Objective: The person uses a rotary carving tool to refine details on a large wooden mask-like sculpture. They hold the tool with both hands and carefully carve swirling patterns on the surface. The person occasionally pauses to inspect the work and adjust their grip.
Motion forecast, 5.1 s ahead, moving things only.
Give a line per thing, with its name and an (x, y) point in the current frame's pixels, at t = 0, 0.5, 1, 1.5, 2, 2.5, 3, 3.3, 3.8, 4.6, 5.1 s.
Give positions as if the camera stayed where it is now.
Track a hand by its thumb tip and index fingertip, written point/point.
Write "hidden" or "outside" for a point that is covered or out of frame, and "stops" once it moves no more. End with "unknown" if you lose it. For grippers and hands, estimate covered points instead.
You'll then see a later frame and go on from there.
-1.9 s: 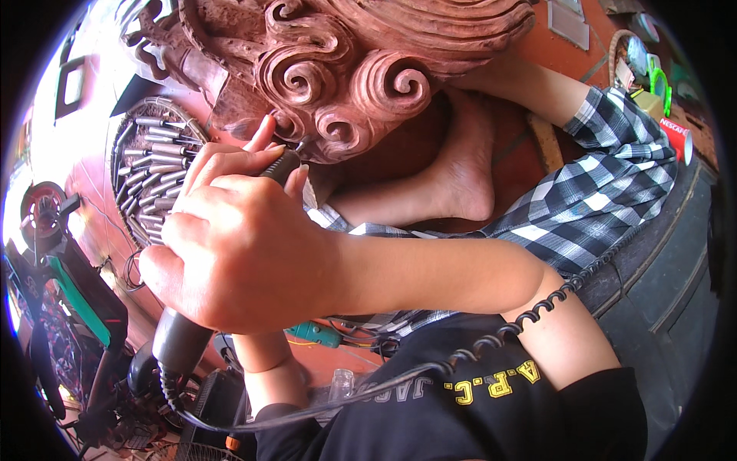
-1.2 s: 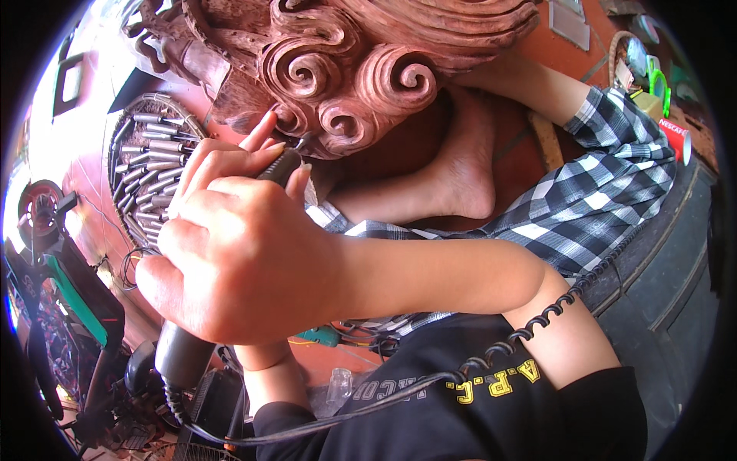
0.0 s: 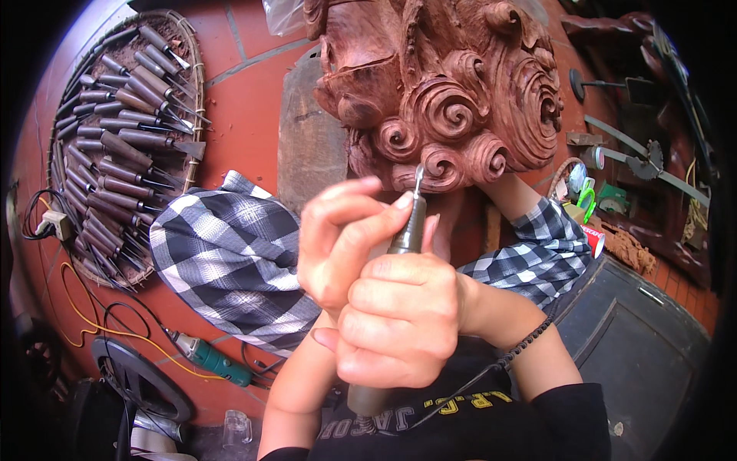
dark green rotary carving tool: (391, 300) (370, 310) (419, 324) (538, 306) (477, 317) (467, 310) (458, 297) (474, 315) (477, 294) (480, 288) (499, 282)
left hand: (434, 225)/(407, 200) (424, 243)/(397, 217) (424, 233)/(410, 214) (454, 262)/(471, 259) (458, 247)/(499, 258) (438, 230)/(490, 220) (428, 215)/(485, 213) (445, 229)/(506, 216) (416, 219)/(491, 204) (421, 216)/(496, 207) (430, 206)/(502, 198)
right hand: (349, 344)/(356, 333) (326, 336)/(342, 332) (369, 322)/(381, 329) (485, 283)/(524, 245) (435, 227)/(470, 224) (444, 214)/(447, 214) (440, 207)/(443, 200) (437, 205)/(459, 203) (443, 189)/(450, 185) (435, 187)/(447, 184) (439, 180)/(455, 179)

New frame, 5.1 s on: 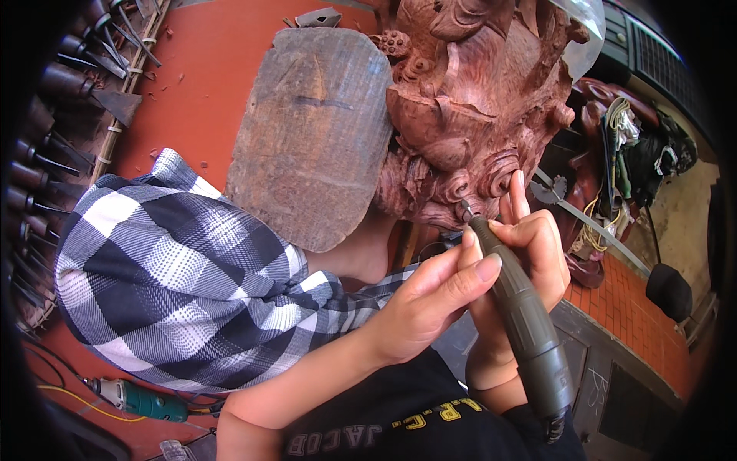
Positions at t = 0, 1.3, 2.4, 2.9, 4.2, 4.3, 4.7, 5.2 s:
dark green rotary carving tool: (524, 313) (523, 319) (514, 307) (525, 302) (503, 309) (504, 309) (509, 307) (505, 301)
left hand: (482, 257)/(498, 240) (498, 276)/(504, 253) (489, 272)/(479, 243) (505, 265)/(492, 244) (492, 278)/(471, 242) (496, 277)/(473, 240) (502, 281)/(473, 253) (493, 257)/(461, 235)
right hand: (475, 227)/(491, 231) (486, 231)/(504, 242) (474, 232)/(492, 230) (482, 229)/(505, 234) (471, 238)/(487, 237) (475, 237)/(489, 238) (482, 257)/(497, 251) (481, 242)/(491, 232)

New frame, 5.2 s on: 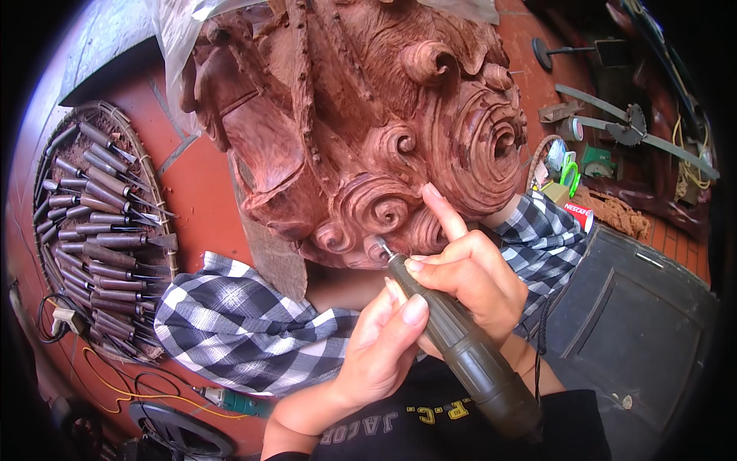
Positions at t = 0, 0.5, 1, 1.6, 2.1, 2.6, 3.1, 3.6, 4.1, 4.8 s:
dark green rotary carving tool: (463, 343) (486, 337) (498, 331) (500, 291) (485, 291) (486, 293) (494, 298) (503, 291) (493, 303) (475, 328)
left hand: (415, 297)/(436, 258) (451, 300)/(463, 263) (451, 310)/(485, 270) (427, 289)/(475, 212) (391, 269)/(462, 210) (394, 274)/(463, 218) (405, 279)/(475, 212) (415, 280)/(467, 202) (405, 279)/(466, 210) (389, 272)/(473, 211)
right hand: (409, 278)/(414, 266) (433, 273)/(444, 265) (419, 285)/(442, 270) (403, 250)/(428, 241) (392, 244)/(407, 229) (394, 245)/(412, 236) (395, 250)/(415, 235) (410, 237)/(433, 239) (400, 244)/(421, 236) (389, 228)/(408, 224)

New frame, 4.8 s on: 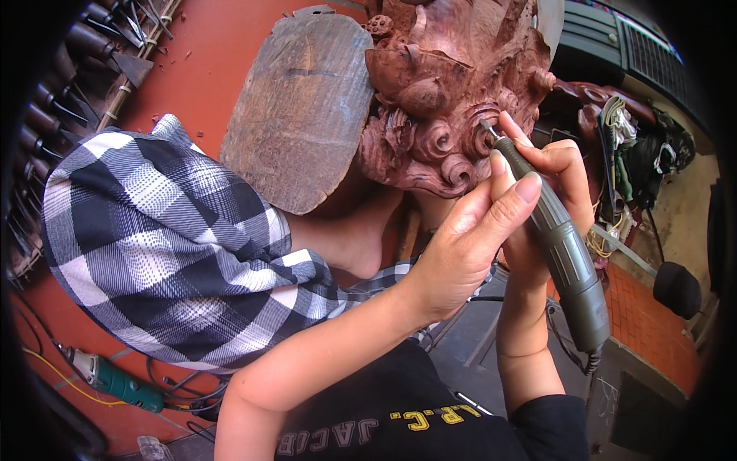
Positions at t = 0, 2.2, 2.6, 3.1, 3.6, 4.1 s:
dark green rotary carving tool: (556, 236) (545, 243) (557, 261) (540, 246) (537, 252) (538, 254)
left hand: (520, 177)/(543, 168) (507, 195)/(525, 170) (515, 217)/(538, 196) (497, 187)/(532, 177) (489, 192)/(521, 178) (491, 200)/(522, 185)
right hand: (493, 155)/(519, 155) (485, 179)/(512, 173) (493, 188)/(514, 184) (480, 166)/(507, 165) (478, 173)/(499, 171) (485, 180)/(499, 156)

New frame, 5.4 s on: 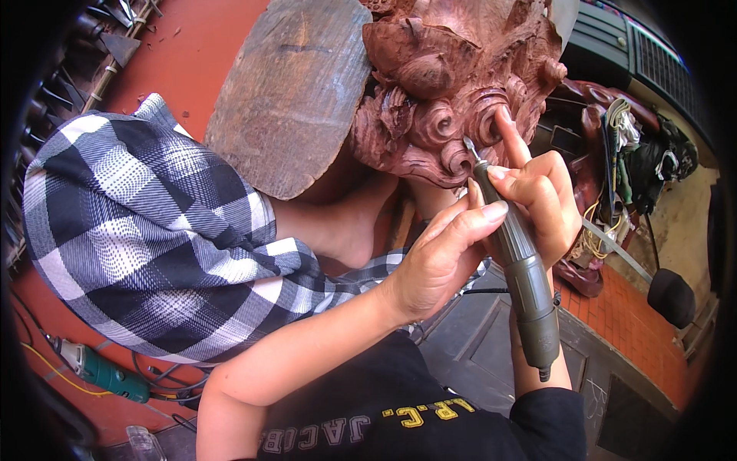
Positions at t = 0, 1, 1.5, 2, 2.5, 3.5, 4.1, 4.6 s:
dark green rotary carving tool: (519, 256) (516, 256) (513, 261) (533, 262) (542, 249) (557, 227) (568, 213) (566, 217)
left hand: (496, 206)/(517, 172) (490, 203)/(510, 174) (482, 205)/(505, 177) (514, 221)/(500, 190) (518, 212)/(509, 187) (498, 159)/(511, 156) (507, 146)/(531, 152) (495, 152)/(523, 154)
right hand: (476, 173)/(497, 179) (474, 177)/(494, 181) (467, 181)/(486, 180) (481, 190)/(508, 180) (484, 175)/(512, 164) (476, 149)/(505, 137) (485, 131)/(513, 124) (478, 137)/(513, 137)

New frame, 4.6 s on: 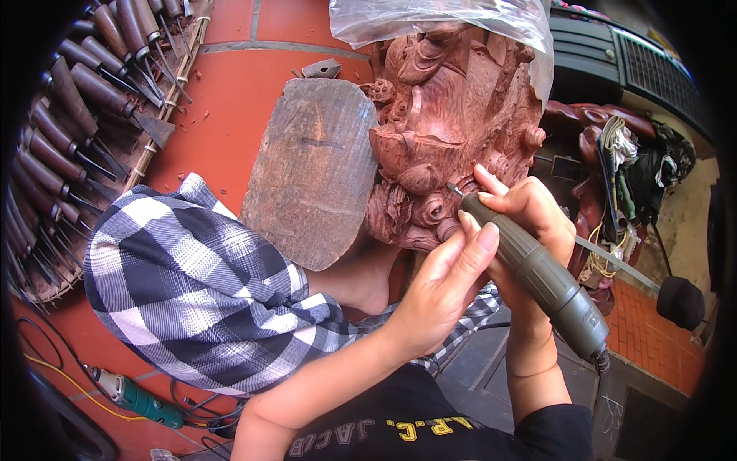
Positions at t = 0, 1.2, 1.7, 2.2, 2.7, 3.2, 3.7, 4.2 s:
dark green rotary carving tool: (539, 271) (532, 275) (533, 283) (507, 287) (489, 287) (483, 288) (505, 282) (503, 273)
left hand: (478, 226)/(507, 216) (488, 239)/(510, 220) (495, 261)/(501, 268) (475, 270)/(485, 261) (454, 252)/(467, 216) (444, 248)/(463, 213) (464, 261)/(481, 228) (463, 245)/(482, 219)
right hand: (465, 214)/(494, 211) (465, 219)/(492, 213) (469, 232)/(495, 225) (454, 260)/(476, 241) (437, 236)/(463, 223) (438, 229)/(453, 222) (439, 245)/(465, 233) (440, 232)/(462, 213)

